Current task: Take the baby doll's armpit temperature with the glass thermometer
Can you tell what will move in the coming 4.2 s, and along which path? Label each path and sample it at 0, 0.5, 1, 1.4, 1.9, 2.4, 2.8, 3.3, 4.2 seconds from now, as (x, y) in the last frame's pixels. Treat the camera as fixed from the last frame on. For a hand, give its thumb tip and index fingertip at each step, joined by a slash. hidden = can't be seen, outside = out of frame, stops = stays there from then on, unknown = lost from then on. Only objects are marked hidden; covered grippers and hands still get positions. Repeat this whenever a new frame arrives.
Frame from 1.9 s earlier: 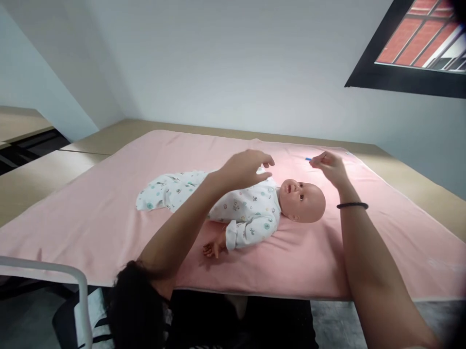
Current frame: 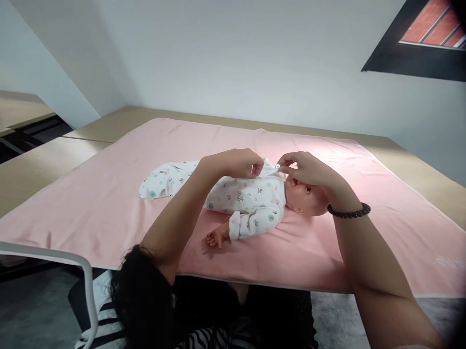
left hand: (252, 177)/(253, 178) (251, 174)/(252, 179) (248, 170)/(245, 175) (244, 167)/(244, 173) (245, 167)/(246, 176) (243, 168)/(246, 178) (243, 177)/(246, 182) (236, 174)/(238, 174) (234, 176)/(237, 175)
right hand: (281, 170)/(279, 172) (267, 173)/(260, 174) (260, 175)/(262, 179) (263, 175)/(268, 175) (261, 177)/(266, 175) (262, 179)/(262, 174) (266, 167)/(269, 166) (265, 167)/(266, 169) (244, 176)/(241, 178)

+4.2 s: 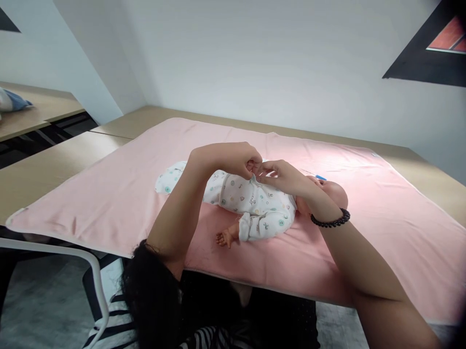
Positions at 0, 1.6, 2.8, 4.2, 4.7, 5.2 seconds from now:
left hand: (247, 177)/(250, 177) (245, 171)/(245, 171) (245, 175)/(246, 173) (235, 200)/(238, 199) (234, 207)/(238, 203) (237, 195)/(238, 190)

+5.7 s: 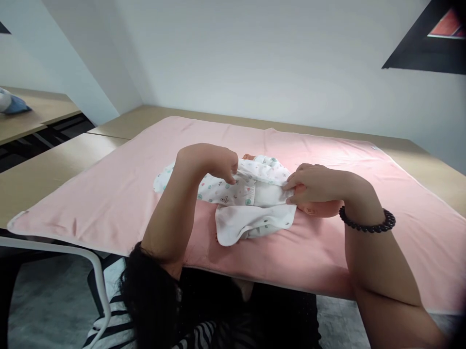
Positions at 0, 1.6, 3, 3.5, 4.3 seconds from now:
left hand: (233, 184)/(235, 176) (265, 169)/(265, 174) (252, 158)/(254, 151) (247, 156)/(247, 163) (241, 154)/(238, 155)
right hand: (292, 199)/(303, 201) (317, 147)/(317, 148) (280, 168)/(280, 165) unknown

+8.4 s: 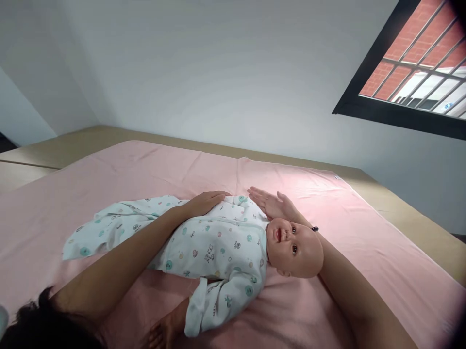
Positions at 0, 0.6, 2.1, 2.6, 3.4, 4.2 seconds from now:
left hand: (225, 195)/(232, 198) (221, 189)/(227, 191) (221, 190)/(226, 199) (219, 186)/(226, 201) (223, 197)/(223, 200) (220, 198)/(222, 201)
right hand: (268, 193)/(249, 201) (271, 193)/(256, 196) (272, 195)/(252, 210) (267, 212)/(243, 211) (279, 192)/(261, 204) (273, 193)/(259, 218)

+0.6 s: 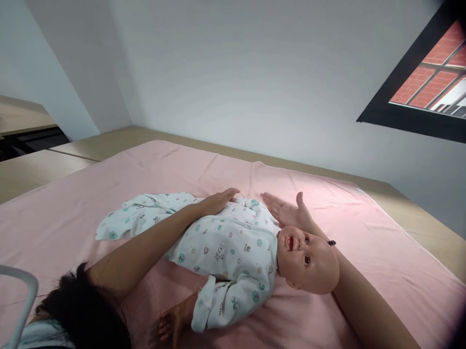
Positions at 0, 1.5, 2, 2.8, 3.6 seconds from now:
left hand: (235, 190)/(240, 193) (235, 191)/(238, 201) (233, 187)/(238, 202) (236, 198)/(236, 201) (233, 199)/(235, 202)
right hand: (286, 199)/(269, 200) (287, 201)/(265, 214) (281, 217)/(256, 214) (294, 199)/(273, 210) (288, 199)/(271, 223)

